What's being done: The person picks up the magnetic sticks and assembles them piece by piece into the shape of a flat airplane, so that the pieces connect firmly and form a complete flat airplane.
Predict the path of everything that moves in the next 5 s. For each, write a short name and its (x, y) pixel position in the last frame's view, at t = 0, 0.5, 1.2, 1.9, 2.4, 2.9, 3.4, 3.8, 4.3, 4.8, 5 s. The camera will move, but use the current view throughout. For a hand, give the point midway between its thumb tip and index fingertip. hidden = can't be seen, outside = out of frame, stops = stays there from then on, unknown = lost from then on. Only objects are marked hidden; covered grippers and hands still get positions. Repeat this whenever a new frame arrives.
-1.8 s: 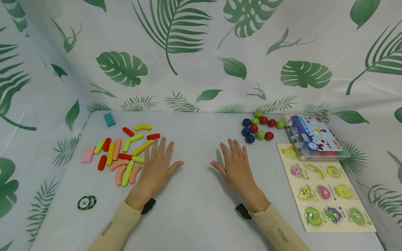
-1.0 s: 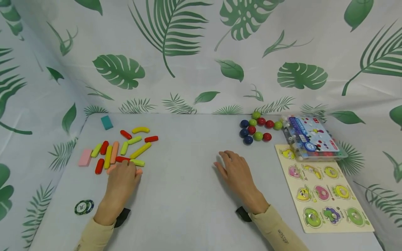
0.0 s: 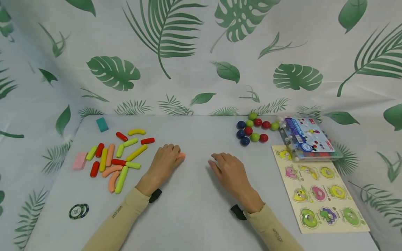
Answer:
peach curved magnetic stick: (181, 156) (176, 158) (176, 158) (176, 158) (175, 158) (174, 161) (174, 162) (175, 163) stops
peach curved magnetic stick: (112, 181) (112, 181) (126, 168) (159, 171) (160, 172) (163, 174) (163, 175) (161, 174) (160, 168) (159, 172) (158, 171)
left hand: (187, 156) (122, 170) (138, 170) (167, 174) (168, 172) (170, 172) (169, 173) (169, 171) (171, 167) (168, 171) (161, 169)
right hand: (218, 160) (217, 159) (219, 160) (194, 153) (188, 158) (188, 161) stops

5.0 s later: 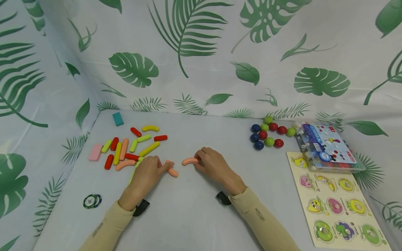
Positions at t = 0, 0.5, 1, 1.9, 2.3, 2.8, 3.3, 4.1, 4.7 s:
peach curved magnetic stick: (190, 160) (190, 160) (186, 161) (182, 163) (178, 162) (175, 164) stops
peach curved magnetic stick: (171, 169) (173, 171) (177, 175) (174, 181) (171, 182) stops
short red magnetic stick: (160, 138) (160, 138) (160, 138) (160, 138) (160, 138) (160, 138) (160, 139) (192, 157) (189, 162)
left hand: (174, 168) (179, 170) (181, 173) (184, 167) (179, 168) (176, 169) stops
right hand: (202, 162) (201, 162) (198, 162) (193, 163) (196, 156) (180, 136) (171, 138) (203, 158) (200, 163)

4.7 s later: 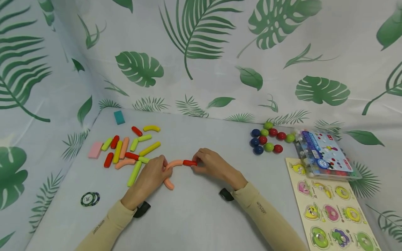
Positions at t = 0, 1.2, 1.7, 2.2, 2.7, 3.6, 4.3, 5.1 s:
short red magnetic stick: (190, 163) (199, 159) (197, 159) (193, 162) (189, 161) (187, 156) stops
short red magnetic stick: (109, 160) (109, 160) (109, 160) (109, 160) (109, 160) (109, 160) (109, 159) (166, 158)
left hand: (175, 169) (175, 169) (176, 169) (176, 168) (176, 166) (174, 161) (114, 163) (172, 163)
right hand: (201, 165) (205, 160) (201, 162) (197, 164) (194, 163) (193, 158) (214, 157) (223, 159)

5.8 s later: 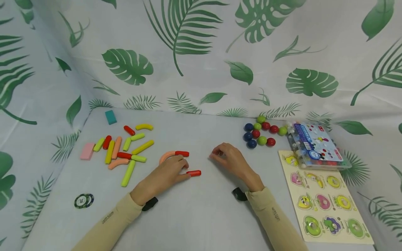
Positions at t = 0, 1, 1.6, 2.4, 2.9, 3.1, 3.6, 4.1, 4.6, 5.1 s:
short red magnetic stick: (193, 173) (191, 173) (181, 177) stops
dark blue magnetic ball: (252, 144) (252, 144) (252, 144) (252, 144) (252, 144) (252, 144) (252, 144) (252, 143) (241, 148) (203, 152)
left hand: (194, 173) (178, 176) (178, 177) (176, 177) (175, 177) (175, 177) (172, 163) (171, 160) stops
right hand: (219, 155) (201, 174) (191, 178) (190, 178) (190, 178) (197, 172) (248, 144) (258, 144) (246, 149) (209, 153)

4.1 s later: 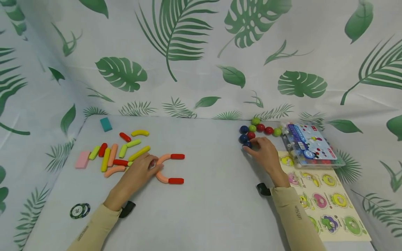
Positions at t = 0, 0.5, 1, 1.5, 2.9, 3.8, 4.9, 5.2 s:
dark blue magnetic ball: (247, 145) (236, 150) (199, 155) (190, 157) stops
red magnetic ball: (266, 143) (266, 143) (266, 143) (266, 143) (266, 143) (267, 144) (220, 160) (206, 168)
left hand: (168, 165) (167, 166) (168, 165) (167, 164) (168, 165) (167, 164) (178, 183) (178, 183)
right hand: (254, 146) (242, 151) (205, 156) (196, 158) (243, 141) (272, 144) (227, 161) (213, 169)

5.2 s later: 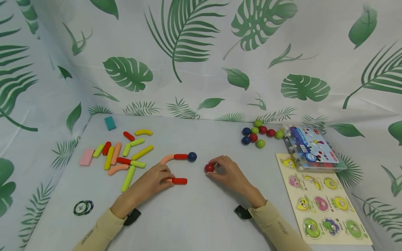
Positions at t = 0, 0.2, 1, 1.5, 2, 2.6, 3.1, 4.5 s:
peach curved magnetic stick: (166, 158) (167, 157) (167, 156) (166, 155) (166, 154) (162, 151) stops
peach curved magnetic stick: (168, 180) (169, 179) (169, 177) (167, 177) (166, 175) (163, 172) (163, 173) (158, 170)
short red magnetic stick: (180, 157) (181, 155) (181, 154) (180, 154) (179, 154) (176, 150) stops
short red magnetic stick: (180, 181) (180, 180) (179, 178) (178, 179) (176, 176) (174, 173) stops
dark blue magnetic ball: (192, 157) (192, 155) (192, 154) (191, 154) (191, 154) (188, 150) stops
red magnetic ball: (209, 168) (202, 173) (192, 179) (189, 179) (188, 176) (186, 174) stops
left hand: (181, 183) (182, 181) (181, 180) (179, 180) (177, 177) (175, 174) (175, 175) (108, 153)
right hand: (215, 169) (208, 174) (198, 179) (196, 181) (194, 178) (194, 162) (193, 164) (204, 158)

